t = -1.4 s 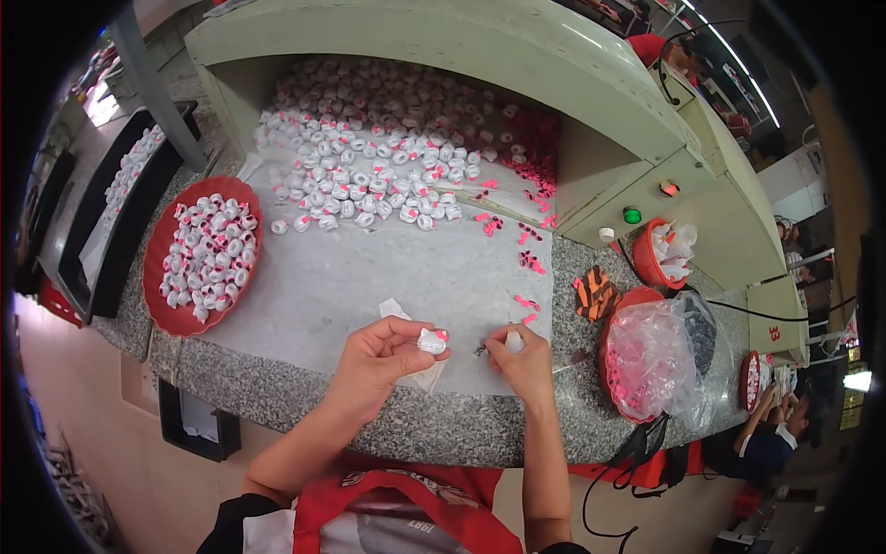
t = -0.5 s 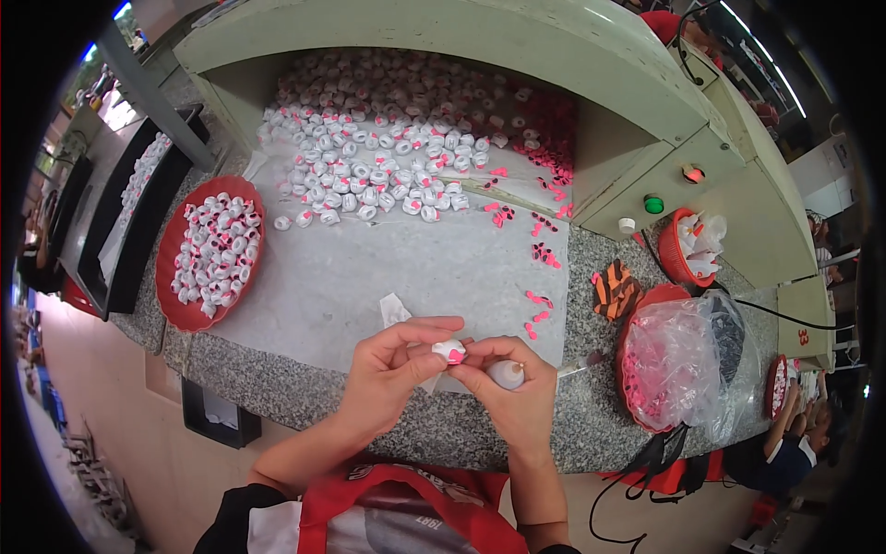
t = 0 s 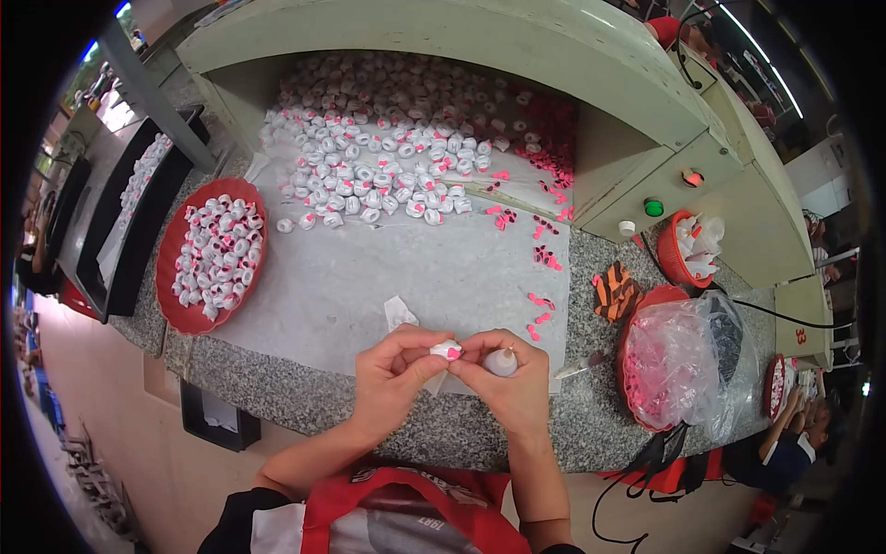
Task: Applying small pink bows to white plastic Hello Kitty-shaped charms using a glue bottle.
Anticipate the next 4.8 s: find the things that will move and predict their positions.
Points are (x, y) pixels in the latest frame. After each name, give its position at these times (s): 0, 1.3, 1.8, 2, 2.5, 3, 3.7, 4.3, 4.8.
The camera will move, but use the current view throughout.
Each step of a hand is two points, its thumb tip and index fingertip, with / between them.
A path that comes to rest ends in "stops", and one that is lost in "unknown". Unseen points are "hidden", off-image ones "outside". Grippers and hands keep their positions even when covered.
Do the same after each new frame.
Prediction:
translucent glue bottle: (500, 363) hidden hidden hidden (561, 395) (521, 380) (525, 413) stops
white Hello Kitty charm: (332, 220) (332, 220) (344, 225) (375, 263) (429, 314) (455, 328) (448, 335) stops
left hand: (440, 359)/(442, 334) (326, 236)/(324, 223) (342, 230)/(338, 218) (372, 275)/(372, 246) (415, 321)/(436, 289) (448, 346)/(449, 302) (443, 354)/(443, 316) stops

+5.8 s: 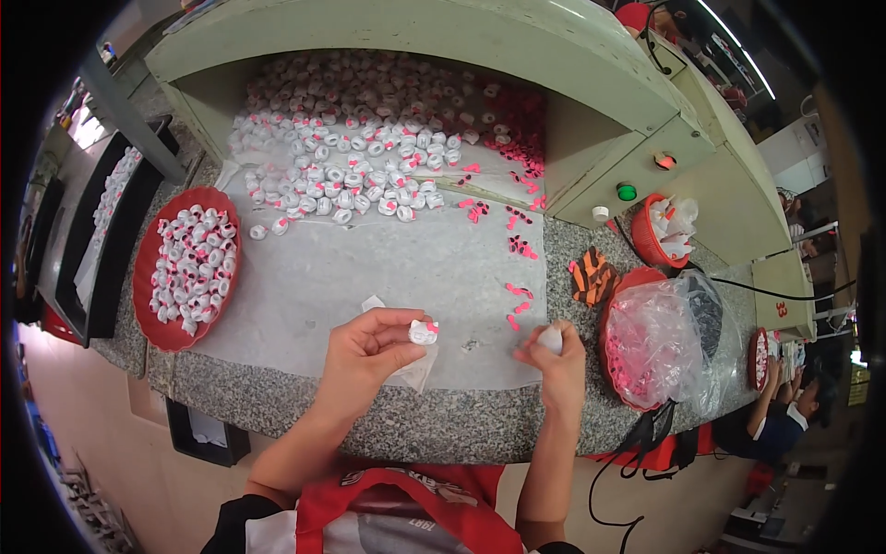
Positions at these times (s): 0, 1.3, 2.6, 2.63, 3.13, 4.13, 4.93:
translucent glue bottle: (550, 341) (504, 373) (490, 372) (489, 370) (468, 368) (479, 361) (469, 360)
white Hello Kitty charm: (424, 332) (450, 345) (434, 355) (433, 355) (422, 347) (429, 360) hidden
small pink and black bow: hidden (457, 357) (431, 368) (430, 367) hidden hidden hidden
left hand: (417, 352)/(419, 318) (440, 360)/(446, 332) (413, 353)/(427, 338) (412, 354)/(427, 339) (414, 353)/(420, 334) (419, 372)/(419, 347) (346, 229)/(330, 216)
right hand: (542, 337)/(542, 332) (466, 364)/(478, 353) (449, 373)/(460, 369) (449, 371)/(460, 367) (434, 360)/(440, 338) (438, 370)/(438, 348) (434, 362)/(450, 335)

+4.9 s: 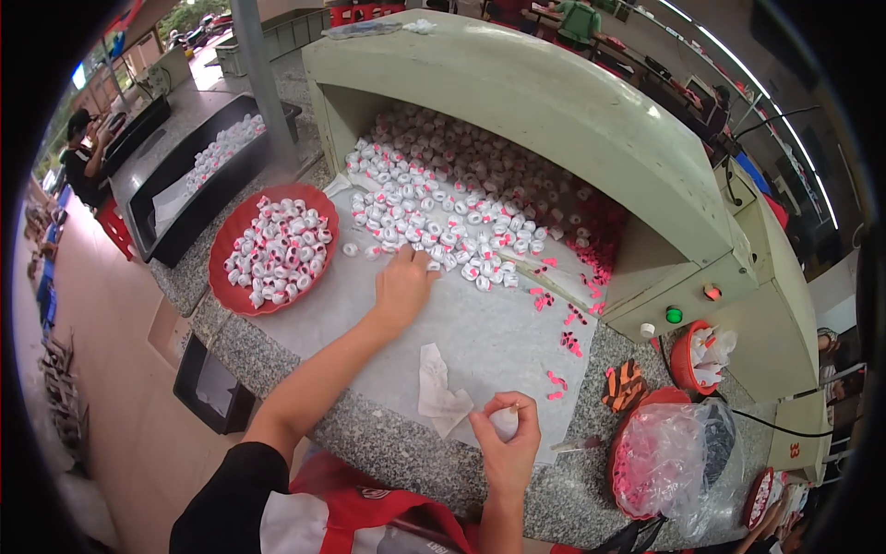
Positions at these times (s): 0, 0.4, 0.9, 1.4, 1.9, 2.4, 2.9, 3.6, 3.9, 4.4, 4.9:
translucent glue bottle: (504, 422) (534, 430) (517, 471) (510, 464) (517, 463) (528, 465) (567, 436) (531, 437) (531, 445) (530, 441) (516, 439)
white Hello Kitty charm: hidden (466, 378) (474, 388) (472, 387) (471, 385) (472, 386) (473, 398) (481, 399) (488, 409) (489, 414) (478, 406)
left hand: (433, 276)/(424, 260) (455, 389)/(467, 348) (467, 405)/(477, 367) (465, 401)/(478, 366) (463, 401)/(476, 367) (465, 404)/(477, 367) (464, 412)/(478, 383) (473, 411)/(488, 382) (476, 422)/(495, 395) (481, 423)/(497, 400) (471, 413)/(486, 394)
right hand: (473, 414)/(496, 396) (521, 431)/(543, 412) (505, 464)/(529, 450) (498, 453)/(517, 439) (505, 452)/(522, 438) (518, 457)/(532, 442) (564, 429)/(566, 419) (492, 416)/(501, 409) (492, 425)/(508, 409) (493, 427)/(505, 412) (482, 421)/(492, 405)

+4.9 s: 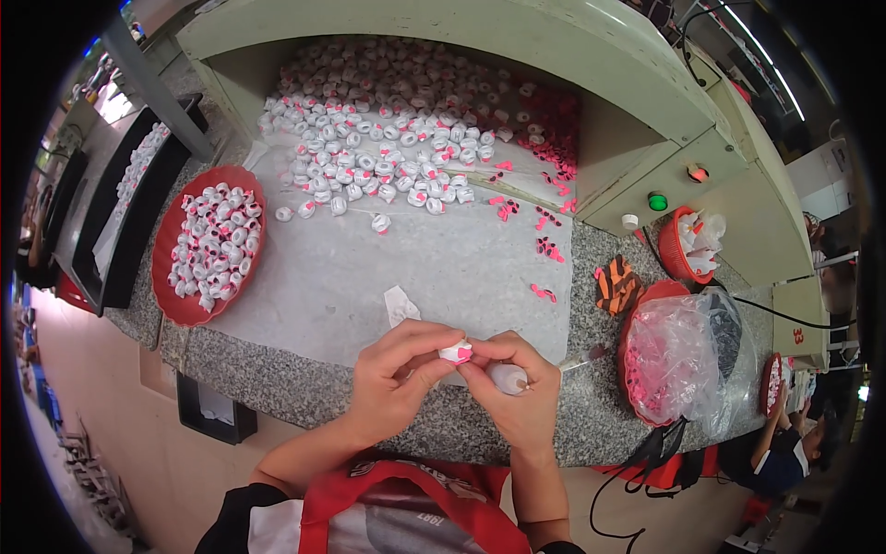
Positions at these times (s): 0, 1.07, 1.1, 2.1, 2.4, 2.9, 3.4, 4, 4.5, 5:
translucent glue bottle: (508, 378) (515, 372) (515, 372) (495, 359) (528, 347) (523, 410) (513, 409) (523, 409) (522, 413) (568, 298)
white Hello Kitty charm: (381, 223) (381, 223) (381, 223) (418, 284) (435, 311) (449, 325) (447, 329) stops
left hand: (449, 362)/(460, 336) (453, 372)/(456, 345) (452, 372)/(455, 346) (391, 239)/(393, 220) (429, 320)/(440, 281) (446, 344)/(443, 307) (443, 346)/(442, 311) (444, 345)/(441, 306) (441, 345)/(442, 308) (441, 348)/(441, 315)
right hand: (465, 366)/(471, 346) (467, 373)/(478, 352) (467, 375)/(478, 353) (462, 362)/(487, 333) (507, 361)/(529, 329) (502, 399)/(530, 380) (494, 398)/(512, 380) (505, 399)/(524, 383) (501, 403)/(519, 385) (552, 300)/(567, 291)

